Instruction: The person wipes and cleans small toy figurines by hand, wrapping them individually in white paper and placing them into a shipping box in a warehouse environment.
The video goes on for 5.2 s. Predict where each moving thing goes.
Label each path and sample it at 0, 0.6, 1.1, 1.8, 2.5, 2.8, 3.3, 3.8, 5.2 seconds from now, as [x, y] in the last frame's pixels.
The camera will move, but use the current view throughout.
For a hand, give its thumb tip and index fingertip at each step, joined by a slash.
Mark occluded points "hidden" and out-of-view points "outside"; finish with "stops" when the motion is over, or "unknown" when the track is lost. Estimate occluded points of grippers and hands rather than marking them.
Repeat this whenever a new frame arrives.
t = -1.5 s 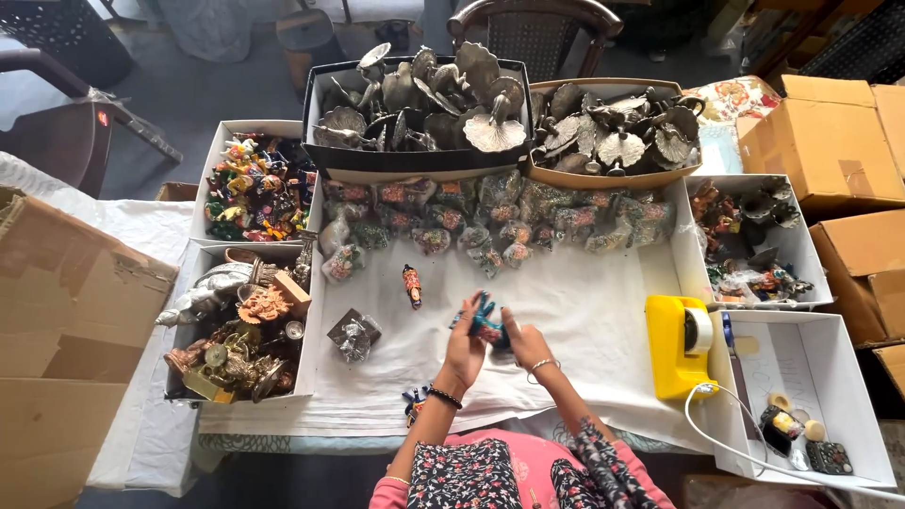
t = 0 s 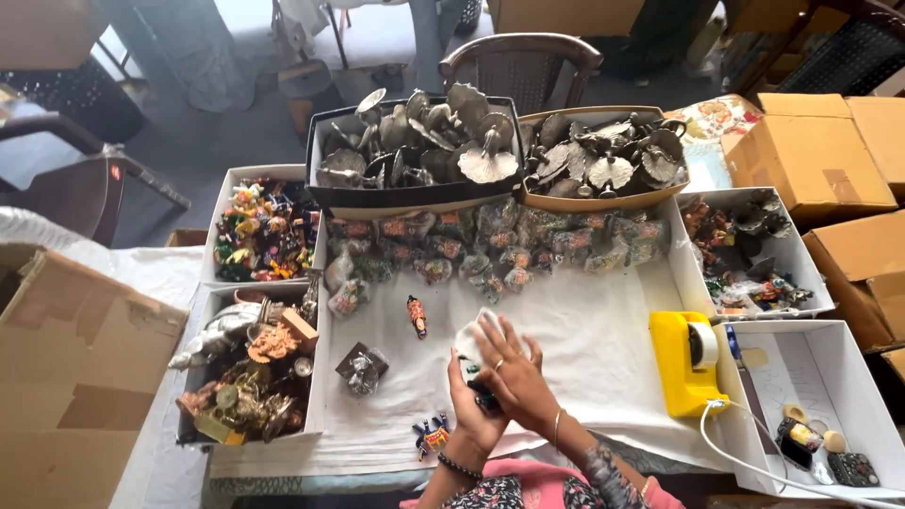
teal painted animal figurine: [481, 387] [492, 390] [481, 378] [489, 318] [468, 317] [459, 316] [493, 318] [491, 311] hidden
small white wiping cloth: [474, 338] [495, 346] [485, 336] [476, 285] hidden hidden hidden hidden [453, 286]
left hand: [451, 348]/[495, 333] [461, 353]/[509, 339] [446, 351]/[486, 350] [448, 284]/[499, 268] [442, 294]/[486, 269] [432, 291]/[481, 275] [452, 333]/[502, 309] [462, 309]/[486, 281] [435, 302]/[468, 283]
right hand: [482, 374]/[477, 334] [498, 383]/[506, 336] [492, 384]/[505, 336] [473, 255]/[485, 217] [437, 271]/[446, 229] [455, 271]/[468, 235] [490, 330]/[483, 298] [493, 260]/[473, 272] [455, 301]/[462, 278]

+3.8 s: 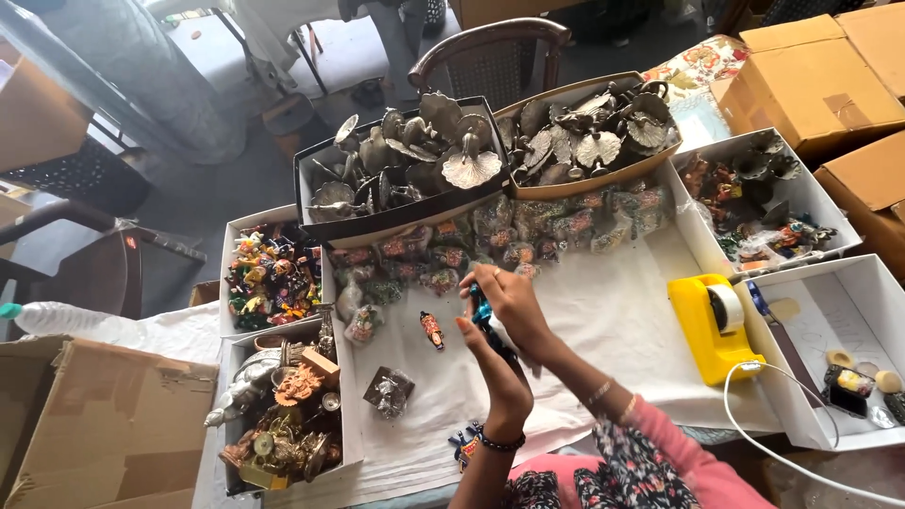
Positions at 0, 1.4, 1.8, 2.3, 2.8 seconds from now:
teal painted animal figurine: [486, 320] hidden [495, 306] [489, 329] [512, 367]
small white wiping cloth: hidden [449, 297] [483, 271] [509, 304] [524, 347]
left hand: [455, 323]/[478, 288] [434, 316]/[466, 290] [442, 316]/[462, 297] [465, 324]/[469, 320] [504, 362]/[484, 328]
right hand: [479, 268]/[463, 282] [453, 312]/[457, 287] [495, 277]/[486, 285] [501, 299]/[503, 325] [513, 353]/[534, 371]

